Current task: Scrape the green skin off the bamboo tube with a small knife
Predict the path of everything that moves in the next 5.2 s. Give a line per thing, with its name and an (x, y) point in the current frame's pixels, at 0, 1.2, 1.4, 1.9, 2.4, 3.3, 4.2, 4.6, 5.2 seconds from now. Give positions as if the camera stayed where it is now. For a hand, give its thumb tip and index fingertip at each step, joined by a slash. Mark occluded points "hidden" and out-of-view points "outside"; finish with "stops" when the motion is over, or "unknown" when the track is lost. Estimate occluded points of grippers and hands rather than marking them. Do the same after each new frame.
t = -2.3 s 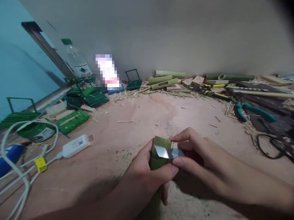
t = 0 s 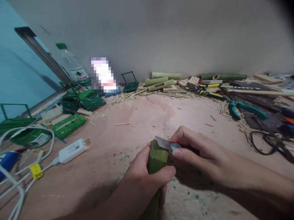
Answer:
green bamboo tube: (156, 164) (156, 164) (155, 163) (156, 165) (159, 172) (155, 164) (155, 167) stops
small knife with red handle: (176, 147) (177, 147) (178, 153) (178, 151) (181, 142) (180, 149) (175, 159) (176, 157) (175, 154)
left hand: (173, 165)/(169, 153) (174, 165)/(169, 152) (175, 162)/(172, 153) (174, 165)/(169, 152) (171, 157)/(169, 156) (177, 164)/(168, 149) stops
right hand: (172, 149)/(172, 154) (173, 149)/(175, 153) (171, 155)/(169, 151) (173, 153)/(173, 154) (176, 144)/(170, 133) (174, 149)/(167, 134) (169, 160)/(160, 143) (171, 160)/(162, 146) (170, 156)/(165, 149)

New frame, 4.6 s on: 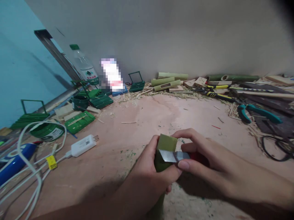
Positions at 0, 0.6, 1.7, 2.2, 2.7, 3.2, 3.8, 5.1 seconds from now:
small knife with red handle: (183, 156) (183, 154) (182, 157) (183, 154) (181, 158) (181, 151) (181, 157) (188, 135)
right hand: (178, 159)/(169, 145) (178, 155)/(172, 148) (178, 160)/(171, 142) (179, 155)/(172, 147) (177, 160)/(169, 140) (176, 153)/(168, 142) (177, 158)/(166, 138) (184, 137)/(176, 122)

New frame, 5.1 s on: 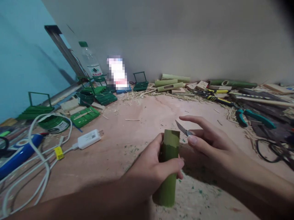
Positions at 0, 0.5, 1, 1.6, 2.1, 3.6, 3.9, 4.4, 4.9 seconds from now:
small knife with red handle: (191, 134) (190, 137) (188, 144) (186, 152) (185, 151) (185, 151) (184, 153) (185, 151) (187, 146)
right hand: (187, 135)/(179, 122) (187, 137)/(179, 121) (184, 146)/(175, 124) (182, 153)/(173, 128) (182, 152)/(171, 129) (182, 154)/(170, 128) (181, 155)/(169, 127) (183, 155)/(170, 129) (185, 148)/(171, 132)

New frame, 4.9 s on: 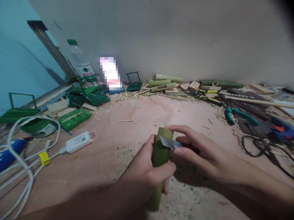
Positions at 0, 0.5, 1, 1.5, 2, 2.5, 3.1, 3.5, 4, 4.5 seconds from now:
green bamboo tube: (159, 161) (157, 160) (158, 162) (160, 162) (158, 162) (158, 163) (159, 163) (158, 164) (159, 160) (160, 153)
small knife with red handle: (178, 145) (176, 153) (176, 153) (179, 148) (178, 153) (177, 155) (179, 155) (177, 157) (178, 148) (181, 134)
left hand: (177, 164)/(171, 145) (176, 165)/(168, 141) (176, 162)/(169, 141) (176, 164)/(171, 145) (179, 164)/(171, 144) (180, 165)/(174, 144) (179, 166)/(174, 148) (178, 165)/(173, 145) (178, 164)/(171, 147) (172, 149)/(169, 139)
right hand: (175, 147)/(163, 132) (172, 157)/(162, 126) (173, 158)/(163, 129) (176, 153)/(164, 135) (173, 157)/(162, 131) (174, 159)/(161, 129) (174, 159)/(162, 130) (174, 160)/(161, 129) (175, 151)/(162, 129) (178, 134)/(171, 117)

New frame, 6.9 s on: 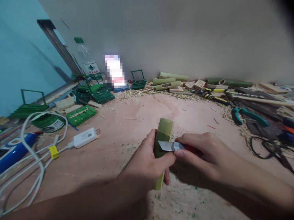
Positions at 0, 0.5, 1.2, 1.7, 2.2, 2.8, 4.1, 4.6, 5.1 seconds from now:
green bamboo tube: (161, 153) (161, 150) (168, 149) (166, 152) (165, 153) (166, 151) (163, 150) stops
small knife with red handle: (179, 146) (181, 140) (197, 116) (186, 137) (183, 142) (192, 122) (191, 117) (181, 138) (181, 140)
left hand: (179, 154)/(171, 143) (175, 149)/(168, 140) (178, 152)/(169, 134) (180, 154)/(171, 137) (178, 155)/(169, 139) (178, 153)/(169, 138) (174, 150)/(164, 136) stops
right hand: (175, 152)/(182, 161) (177, 145)/(182, 153) (191, 120)/(196, 131) (182, 141)/(186, 150) (179, 146)/(186, 157) (187, 125)/(193, 137) (187, 120)/(193, 133) (177, 141)/(184, 152) (177, 145)/(186, 156)

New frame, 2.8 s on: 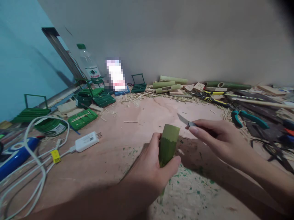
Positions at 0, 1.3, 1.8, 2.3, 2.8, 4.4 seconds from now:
small knife with red handle: (192, 125) (191, 120) (182, 141) (182, 144) (181, 140) (198, 114)
left hand: (179, 156)/(170, 141) (175, 153)/(165, 139) (176, 153)/(167, 140) (175, 153)/(166, 140) (171, 153)/(164, 139) (179, 153)/(169, 138)
right hand: (187, 128)/(193, 140) (187, 123)/(194, 135) (178, 144)/(185, 155) (178, 148)/(187, 159) (180, 142)/(186, 151) (194, 116)/(197, 129)

